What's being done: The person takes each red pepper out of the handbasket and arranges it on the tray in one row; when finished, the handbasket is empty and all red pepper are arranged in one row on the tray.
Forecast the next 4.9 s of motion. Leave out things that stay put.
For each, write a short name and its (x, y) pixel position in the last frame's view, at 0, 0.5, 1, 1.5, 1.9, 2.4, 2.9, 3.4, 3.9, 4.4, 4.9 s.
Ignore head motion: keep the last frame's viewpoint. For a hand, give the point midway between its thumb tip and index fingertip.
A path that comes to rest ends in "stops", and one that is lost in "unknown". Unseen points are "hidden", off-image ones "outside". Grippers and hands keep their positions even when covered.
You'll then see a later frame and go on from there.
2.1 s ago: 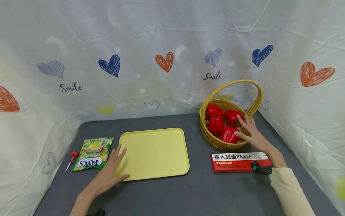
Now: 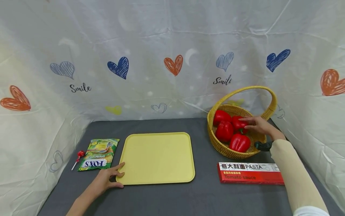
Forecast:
red bell pepper: (239, 124) (239, 123) (237, 123) (238, 123) (239, 122) (242, 121) (245, 122) (233, 134) (202, 144) (182, 142) (165, 138)
right hand: (241, 124) (241, 117) (239, 116) (240, 119) (241, 120) (245, 119) (249, 119) (238, 130) (206, 141) (184, 138) (167, 135)

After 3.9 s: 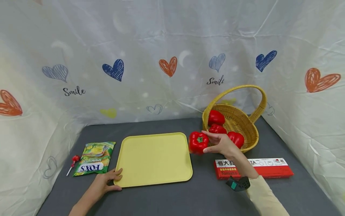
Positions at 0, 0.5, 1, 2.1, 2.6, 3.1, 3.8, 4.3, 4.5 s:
red bell pepper: (198, 142) (179, 141) (162, 139) (132, 136) (128, 136) stops
right hand: (202, 139) (181, 138) (163, 135) (133, 133) (129, 133) (128, 132) (132, 131) (161, 131) (179, 132)

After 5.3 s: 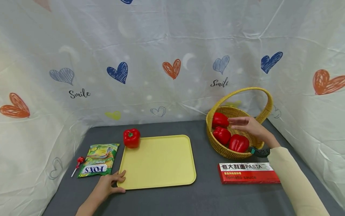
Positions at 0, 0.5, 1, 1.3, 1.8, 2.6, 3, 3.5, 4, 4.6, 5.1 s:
red bell pepper: (220, 120) (220, 120) (220, 120) (223, 120) (228, 120) (234, 120) (238, 123) (234, 126) (216, 131) (191, 136) (175, 137)
right hand: (229, 124) (218, 113) (215, 117) (222, 116) (228, 116) (237, 116) (240, 118) (238, 122) (218, 126) (193, 131) (177, 132)

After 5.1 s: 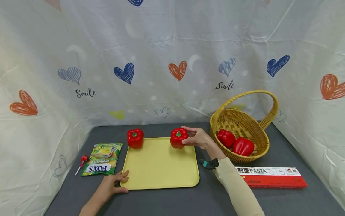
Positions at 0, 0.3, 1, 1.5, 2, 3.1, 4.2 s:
red bell pepper: (179, 138) (171, 137) (159, 137) (152, 138) stops
right hand: (181, 134) (172, 134) (160, 134) (152, 135) (151, 135) (226, 137) (245, 142)

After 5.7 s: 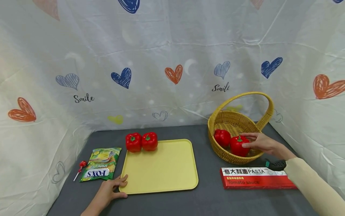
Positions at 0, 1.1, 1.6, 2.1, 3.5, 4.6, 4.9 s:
red bell pepper: (240, 146) (233, 137) (205, 139) (182, 140) (165, 141) stops
right hand: (239, 139) (235, 133) (206, 134) (182, 136) (164, 137) (216, 138) (231, 132)

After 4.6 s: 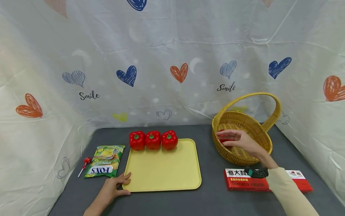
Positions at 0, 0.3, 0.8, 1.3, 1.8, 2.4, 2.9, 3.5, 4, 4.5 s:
red bell pepper: (224, 139) (224, 139) (224, 139) (226, 138) (226, 137) (227, 138) (230, 134) (232, 135) (208, 136) (190, 138)
right hand: (221, 138) (236, 133) (233, 135) (230, 131) (226, 131) (228, 135) (233, 132) (233, 132) (211, 133) (191, 135)

